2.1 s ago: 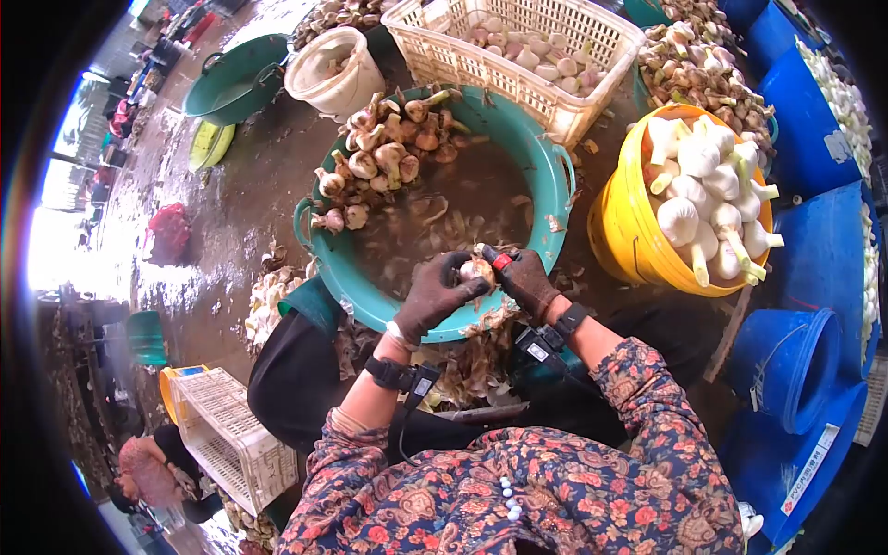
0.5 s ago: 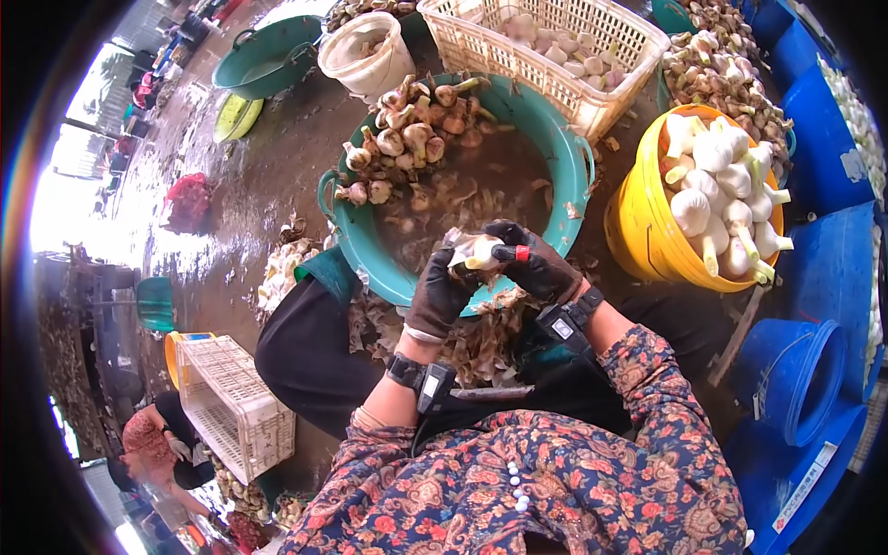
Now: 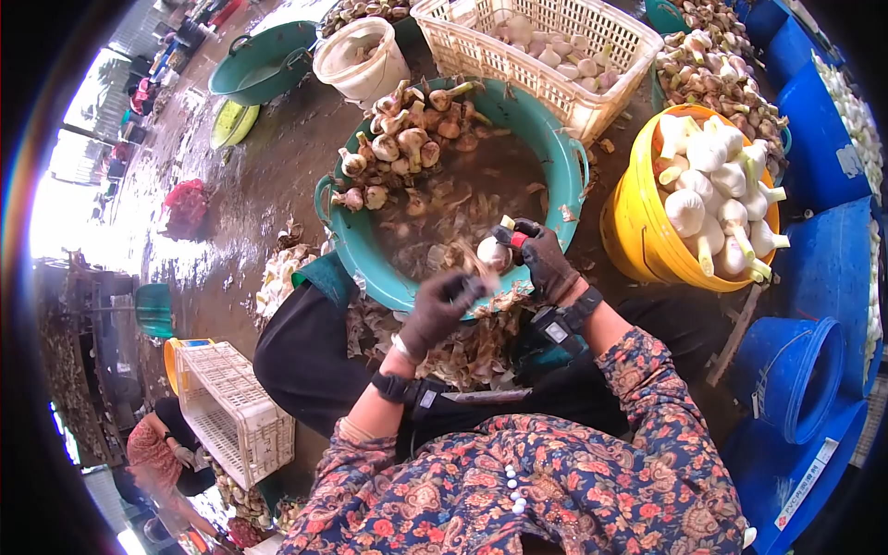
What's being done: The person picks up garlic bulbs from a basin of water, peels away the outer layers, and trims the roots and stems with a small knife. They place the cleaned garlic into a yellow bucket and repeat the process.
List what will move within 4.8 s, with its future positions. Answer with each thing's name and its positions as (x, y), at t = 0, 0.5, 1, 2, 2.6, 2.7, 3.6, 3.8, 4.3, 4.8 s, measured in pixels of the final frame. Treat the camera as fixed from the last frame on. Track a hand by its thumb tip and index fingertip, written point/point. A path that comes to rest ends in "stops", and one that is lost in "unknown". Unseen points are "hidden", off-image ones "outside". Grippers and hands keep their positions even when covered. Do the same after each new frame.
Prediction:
small red-handled knife: (515, 239) (527, 233) (521, 238) (512, 245) (502, 256) (498, 268) (526, 230) (533, 220) (524, 229) (505, 249)
garlic bulb: (494, 251) (499, 249) outside hidden hidden hidden hidden hidden hidden hidden
garlic bulb: hidden hidden hidden (473, 251) (461, 258) (458, 261) (501, 247) (501, 231) hidden hidden
garlic bulb: hidden hidden (424, 205) (424, 205) (424, 205) (424, 205) (424, 205) (424, 205) (464, 209) (482, 245)
left hand: (482, 291)/(482, 282) (482, 271)/(475, 262) (414, 237)/(402, 222) (487, 267)/(478, 248) (472, 264)/(473, 257) (466, 256)/(470, 256) (460, 367)/(443, 341) (439, 254)/(430, 253) (474, 216)/(467, 211) (492, 268)/(481, 226)
right hand: (496, 234)/(495, 230) (494, 267)/(490, 242) (598, 160)/(548, 164) (498, 237)/(488, 244) (486, 255)/(480, 271) (476, 267)/(475, 266) (509, 234)/(502, 245) (519, 211)/(500, 216) (514, 221)/(523, 232) (504, 241)/(502, 238)

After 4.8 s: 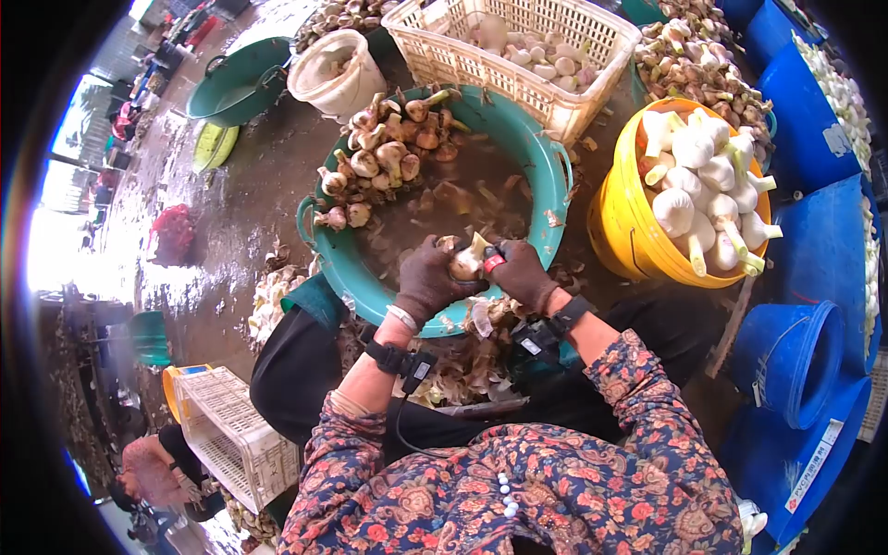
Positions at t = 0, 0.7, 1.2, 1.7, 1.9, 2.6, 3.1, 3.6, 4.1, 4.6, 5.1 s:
small red-handled knife: (491, 262) (485, 271) (474, 298) (468, 305) (471, 290) hidden hidden (494, 254) (483, 260) (493, 256) (479, 293)
garlic bulb: (466, 262) (456, 276) (442, 270) (437, 275) (440, 272) (498, 245) (749, 160) (767, 201) stops
garlic bulb: (333, 218) (333, 218) (333, 218) (333, 218) (333, 218) (333, 218) (330, 219) (434, 247) (461, 269) (454, 251) (458, 281)
left hand: (479, 283)/(465, 241) (457, 274)/(457, 267) (431, 262)/(445, 257) (426, 272)/(438, 266) (423, 271)/(440, 262) (325, 345)/(355, 364) (356, 228)/(324, 217) (432, 260)/(441, 235) (468, 286)/(450, 226) (455, 269)/(435, 231) (451, 284)/(451, 281)
right hand: (489, 254)/(488, 251) (468, 268)/(461, 261) (470, 291)/(456, 273) (463, 298)/(454, 280) (460, 286)/(460, 268) (511, 232)/(493, 238) (583, 175)/(528, 189) (483, 251)/(465, 281) (474, 257)/(475, 267) (475, 247)/(464, 270) (463, 293)/(461, 285)

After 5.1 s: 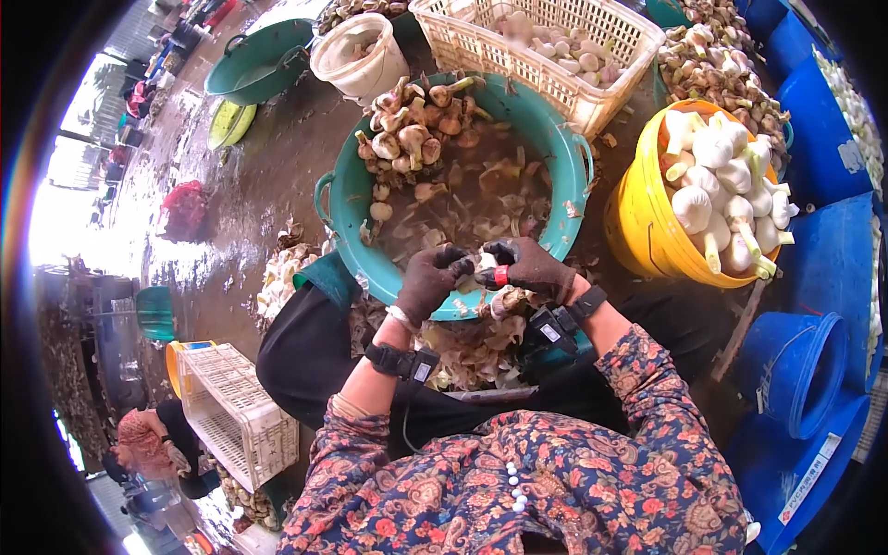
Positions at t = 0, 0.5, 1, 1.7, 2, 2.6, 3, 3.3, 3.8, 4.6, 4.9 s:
small red-handled knife: (498, 276) (487, 283) (485, 287) (538, 220) (554, 200) (503, 248) (516, 244) (503, 253) (493, 273) (510, 242) (505, 251)
garlic bulb: (476, 264) (454, 262) (450, 266) (500, 108) outside hidden hidden hidden hidden hidden hidden
garlic bulb: (380, 211) (380, 211) (380, 211) (380, 211) (404, 221) (486, 256) (476, 258) (481, 264) (466, 248) (484, 250) (486, 260)
left hand: (470, 266)/(470, 264) (445, 255)/(457, 252) (448, 259)/(458, 257) (399, 225)/(380, 216) (400, 212)/(385, 206) (505, 274)/(491, 249) (489, 280)/(482, 258) (480, 270)/(470, 239) (459, 255)/(465, 246) (488, 269)/(478, 235) (484, 277)/(480, 263)
right hand: (483, 275)/(480, 267) (486, 280)/(472, 264) (470, 282)/(461, 263) (566, 164)/(535, 164) (545, 183)/(517, 203) (496, 239)/(509, 242) (498, 237)/(494, 254) (487, 251)/(480, 253) (490, 261)/(474, 248) (494, 230)/(500, 234) (486, 243)/(495, 243)

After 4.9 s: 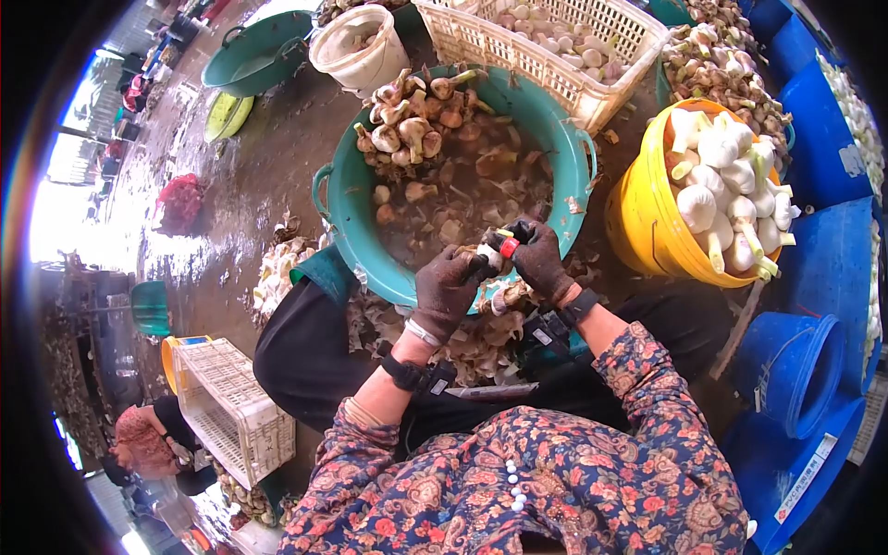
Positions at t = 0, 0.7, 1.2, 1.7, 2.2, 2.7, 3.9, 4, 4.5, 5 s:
small red-handled knife: (508, 247) (524, 230) (521, 229) (518, 229) (514, 229) (521, 230) (503, 295) (500, 290) (546, 239) (561, 226)
garlic bulb: (490, 255) (496, 242) (504, 229) (551, 125) hidden hidden hidden hidden hidden hidden
garlic bulb: (418, 190) (418, 190) (418, 190) (418, 190) (487, 226) (476, 235) (474, 260) (463, 256) (512, 247) (515, 228)
left hand: (486, 273)/(483, 259) (495, 266)/(488, 262) (494, 259)/(481, 252) (420, 201)/(404, 191) (494, 228)/(490, 213) (477, 247)/(479, 232) (470, 284)/(461, 260) (467, 276)/(461, 251) (456, 325)/(438, 304) (453, 308)/(453, 279)
right hand: (489, 238)/(498, 238) (513, 220)/(504, 234) (522, 219)/(503, 237) (576, 154)/(543, 156) (509, 220)/(517, 226) (503, 217)/(497, 236) (498, 285)/(480, 262) (491, 282)/(482, 261) (536, 224)/(508, 234) (554, 210)/(530, 210)

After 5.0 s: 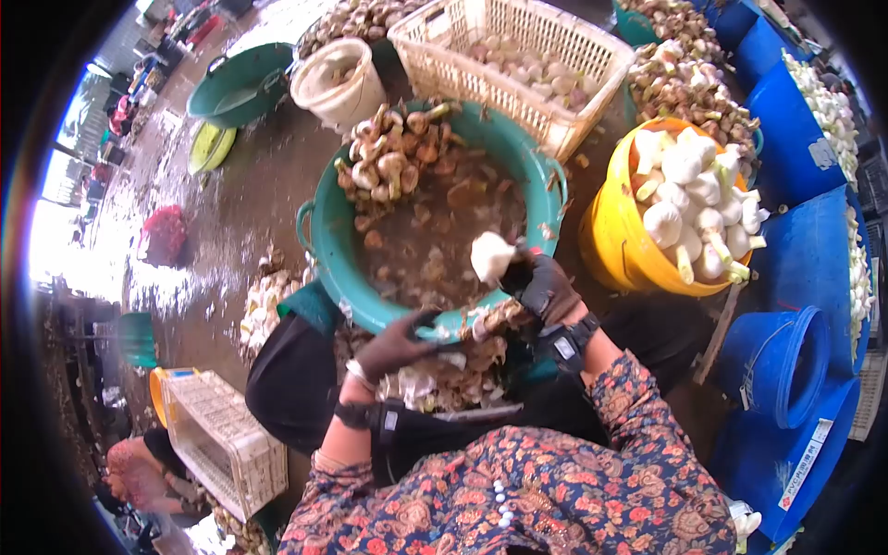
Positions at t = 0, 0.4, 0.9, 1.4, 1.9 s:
small red-handled knife: (534, 253) (493, 290) (498, 280) stops
garlic bulb: (491, 257) (542, 61) hidden hidden hidden
garlic bulb: (372, 240) (372, 240) (419, 252) (472, 265) (464, 281)
left hand: (436, 336)/(434, 309) (493, 291)/(492, 301) (381, 234)/(350, 240) (466, 263)/(468, 257) (473, 302)/(466, 273)
right hand: (527, 238)/(504, 239) (488, 283)/(498, 251) (488, 265)/(479, 280) (478, 268)/(478, 259) (479, 271)/(477, 283)

